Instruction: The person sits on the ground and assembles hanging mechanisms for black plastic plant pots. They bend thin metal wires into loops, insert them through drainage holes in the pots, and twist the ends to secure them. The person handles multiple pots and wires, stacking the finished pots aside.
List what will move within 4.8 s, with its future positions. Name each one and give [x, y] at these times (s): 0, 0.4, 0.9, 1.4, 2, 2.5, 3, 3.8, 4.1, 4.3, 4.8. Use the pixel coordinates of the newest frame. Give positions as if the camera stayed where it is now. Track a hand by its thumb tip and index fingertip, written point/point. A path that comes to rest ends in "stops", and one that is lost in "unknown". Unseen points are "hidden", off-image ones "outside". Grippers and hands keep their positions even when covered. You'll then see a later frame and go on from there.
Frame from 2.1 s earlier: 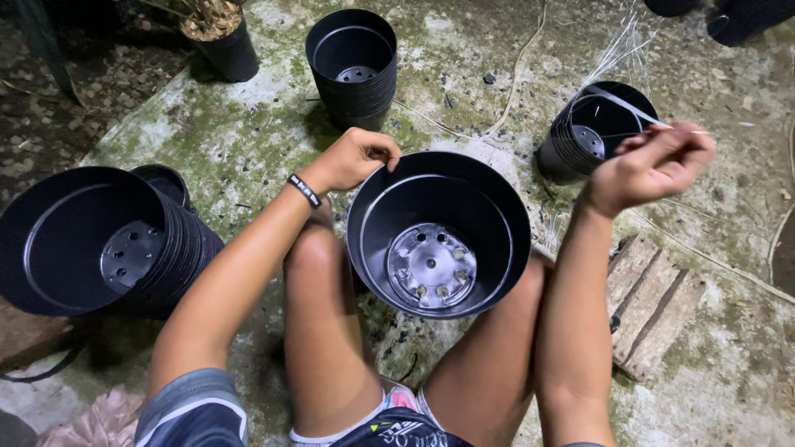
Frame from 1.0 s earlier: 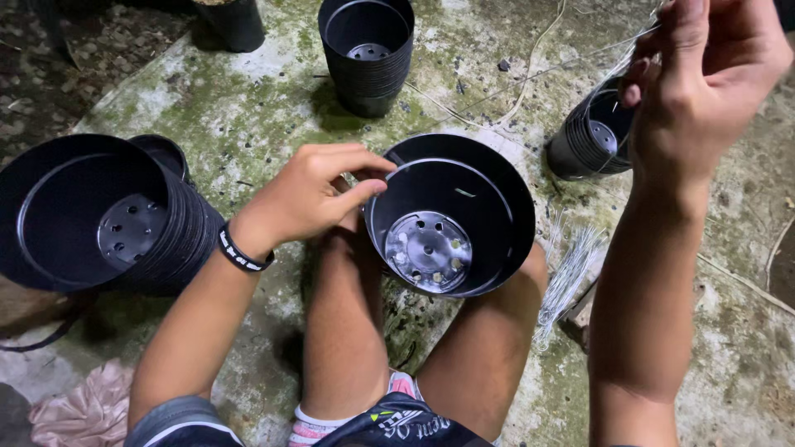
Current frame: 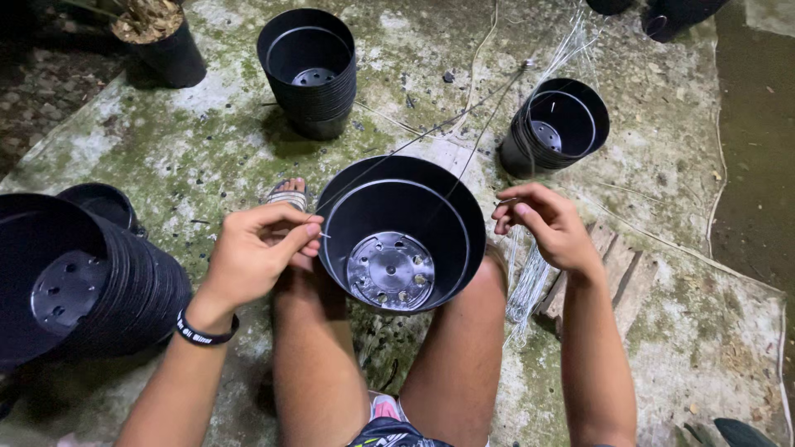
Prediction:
black plastic plant pot: [400, 236] [400, 236] [400, 235] [381, 262] [376, 268] [378, 261] [381, 257] [382, 258] [381, 260] [381, 262] [389, 254]
metal wire hanger with hook: [478, 118] [486, 117] [458, 111] [270, 179] [209, 309] [258, 185] [257, 145] [255, 146] [239, 155] [231, 157] [356, 112]
left hand: [311, 231]/[317, 225] [315, 239]/[319, 232] [317, 243]/[320, 239] [274, 234]/[278, 228] [274, 235]/[276, 230] [274, 233]/[278, 227] [276, 231]/[278, 225] [272, 234]/[274, 227] [272, 233]/[275, 226] [270, 233]/[273, 226] [288, 237]/[290, 230]
right hand: [519, 208]/[504, 200] [497, 193]/[490, 189] [480, 194]/[472, 197] [475, 233]/[465, 231] [458, 246]/[460, 239] [465, 240]/[462, 227] [469, 232]/[466, 220] [466, 230]/[466, 221] [466, 232]/[464, 222] [464, 234]/[463, 224] [475, 226]/[481, 224]

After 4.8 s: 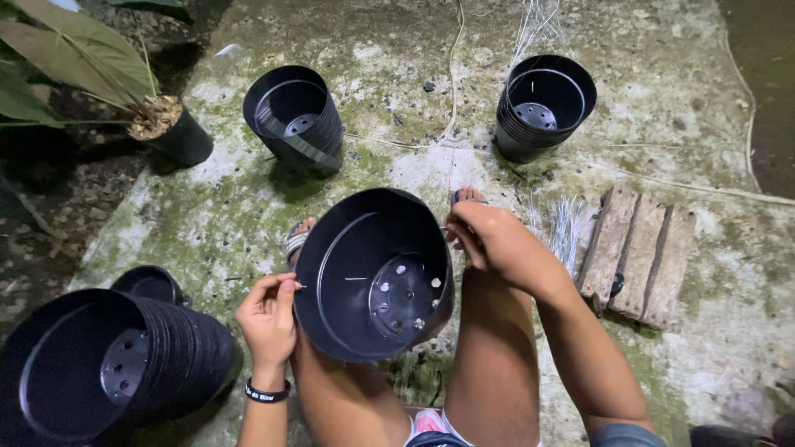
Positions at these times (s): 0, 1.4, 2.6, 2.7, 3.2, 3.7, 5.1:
black plastic plant pot: [374, 276] [376, 270] [377, 271] [381, 270] [381, 251] [379, 266] [392, 285]
metal wire hanger with hook: [317, 156] [396, 131] [374, 136] [384, 129] [397, 152] [363, 172] [383, 165]
left hand: [289, 282]/[290, 275] [301, 280]/[303, 276] [304, 280]/[306, 276] [307, 279]/[309, 276] [306, 267]/[308, 262] [355, 259]/[354, 254] [356, 251]/[355, 249]
right hand: [448, 230]/[454, 226] [437, 236]/[443, 207] [431, 216]/[438, 201] [430, 214]/[438, 196] [350, 321]/[344, 301] [413, 262]/[416, 241] [433, 268]/[433, 251]

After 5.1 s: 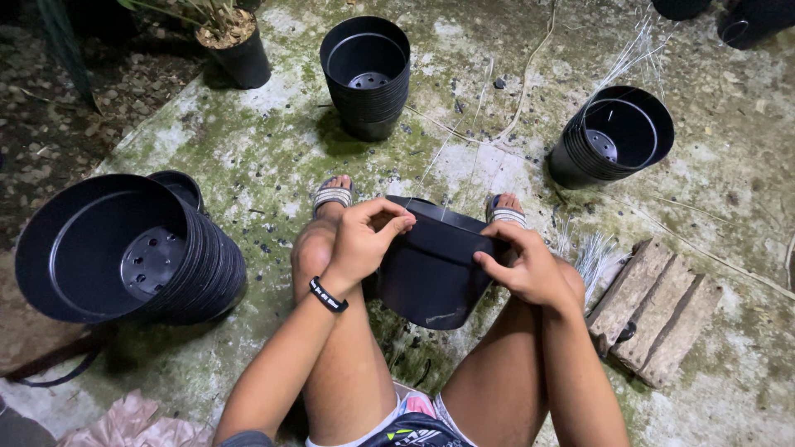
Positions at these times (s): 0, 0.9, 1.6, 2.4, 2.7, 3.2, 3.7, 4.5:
black plastic plant pot: [432, 262] [447, 264] [446, 279] [451, 240] [446, 231] [447, 227] [442, 237] [442, 238]
metal wire hanger with hook: [466, 143] [458, 134] [496, 159] [496, 140] [526, 143] [490, 155] [477, 171] [485, 177]
left hand: [409, 218]/[409, 216] [412, 240]/[407, 236] [403, 258]/[408, 249] [424, 259]/[419, 252] [442, 285]/[435, 276] [445, 295]/[432, 286] [431, 305]/[425, 292] [430, 319]/[415, 288]
right hand: [477, 259]/[482, 243] [478, 268]/[483, 244] [474, 280]/[474, 259] [485, 280]/[488, 264] [509, 262]/[513, 222] [514, 81]/[492, 114] [508, 103]/[489, 132] [508, 126]/[494, 155]

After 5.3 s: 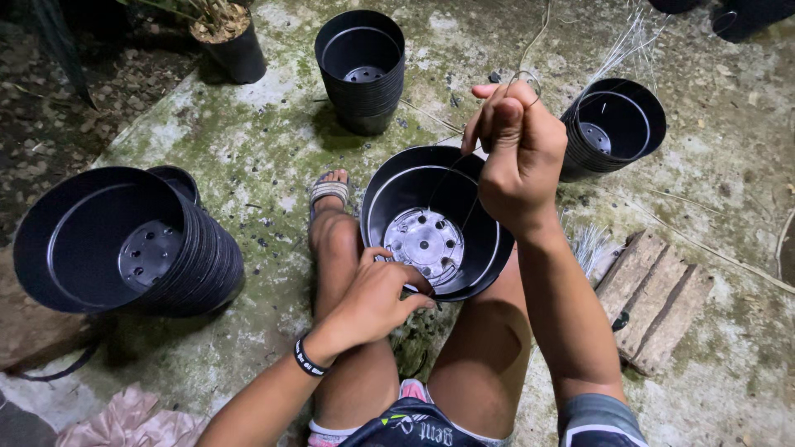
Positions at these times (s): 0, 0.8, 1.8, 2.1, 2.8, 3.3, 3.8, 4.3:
black plastic plant pot: [436, 225] [430, 222] [429, 224] [430, 224] [428, 226] [429, 226] [422, 207] [413, 206]
metal wire hanger with hook: [472, 168] [462, 150] [436, 155] [428, 156] [458, 171] [479, 172] [513, 161] [496, 149]
left hand: [431, 304]/[425, 300] [430, 283]/[429, 272] [425, 257]/[426, 259] [421, 262]/[422, 261] [410, 293]/[399, 286] [415, 301]/[399, 288] [427, 285]/[422, 291] [433, 281]/[429, 285]
right hand: [502, 100]/[488, 132] [449, 257]/[453, 245] [427, 291]/[423, 278] [429, 289]/[425, 275] [424, 305]/[429, 292] [429, 299]/[438, 296] [452, 278]/[462, 276] [456, 267]/[456, 270]

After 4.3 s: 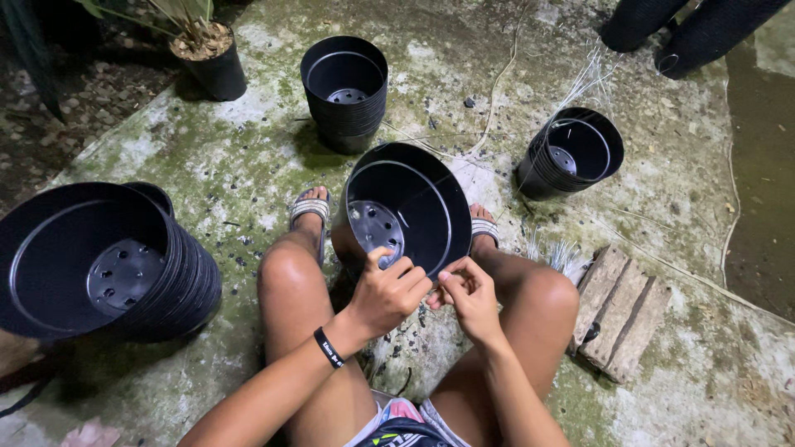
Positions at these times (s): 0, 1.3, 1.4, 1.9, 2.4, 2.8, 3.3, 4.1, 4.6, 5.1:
black plastic plant pot: [401, 215] [468, 321] [477, 321] [426, 226] [426, 222] [427, 219] [430, 220] [428, 228] stops
metal wire hanger with hook: [478, 161] [503, 208] [526, 202] [469, 174] [439, 158] [463, 161] [464, 163] [455, 160] [469, 162] [459, 162]
left hand: [423, 286]/[419, 290] [366, 304]/[381, 286] [372, 316]/[380, 299] [399, 272]/[399, 259] [417, 272]/[411, 257] [459, 244]/[457, 238] [458, 248]/[453, 248] [451, 243]/[445, 244] [459, 258]/[452, 258] [453, 251]/[450, 251]
right hand: [442, 273]/[442, 276] [534, 288]/[529, 283] [534, 276]/[518, 266] [477, 279]/[482, 248] [456, 275]/[457, 265] [455, 278]/[458, 266] [454, 283]/[457, 269] [448, 291]/[449, 282] [459, 296]/[451, 284] [447, 287]/[440, 268]

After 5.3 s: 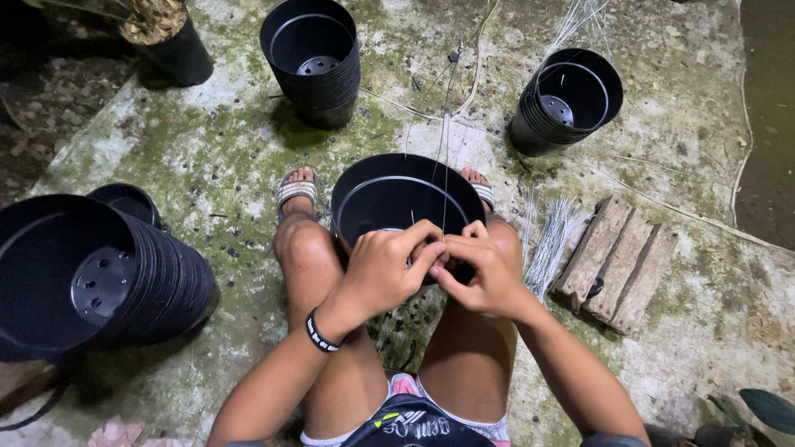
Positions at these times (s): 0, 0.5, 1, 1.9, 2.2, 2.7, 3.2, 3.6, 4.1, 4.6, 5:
black plastic plant pot: [407, 214] [421, 215] [396, 197] [424, 221] [436, 227] [409, 254] [403, 249] [400, 246] [393, 268] [444, 278] [420, 210]
metal wire hanger with hook: [445, 137] [505, 156] [481, 135] [465, 125] [479, 129] [370, 167] [373, 178] [371, 174] [428, 203] [517, 152] [479, 81]
left hand: [442, 244]/[436, 242] [425, 290]/[422, 294] [417, 274]/[411, 279] [375, 279]/[388, 263] [352, 289]/[372, 284] [361, 163]/[366, 125] [365, 96]/[374, 121] [361, 91]/[379, 118] [471, 148]/[475, 165] [351, 257]/[367, 213] [419, 264]/[402, 230]
right hand: [432, 272]/[432, 260] [456, 273]/[469, 276] [443, 249]/[446, 257] [505, 236]/[518, 197] [498, 286]/[507, 231] [413, 311]/[440, 295] [402, 319]/[425, 307] [421, 312]/[437, 298] [417, 310]/[436, 299] [534, 300]/[530, 288] [490, 273]/[507, 233]

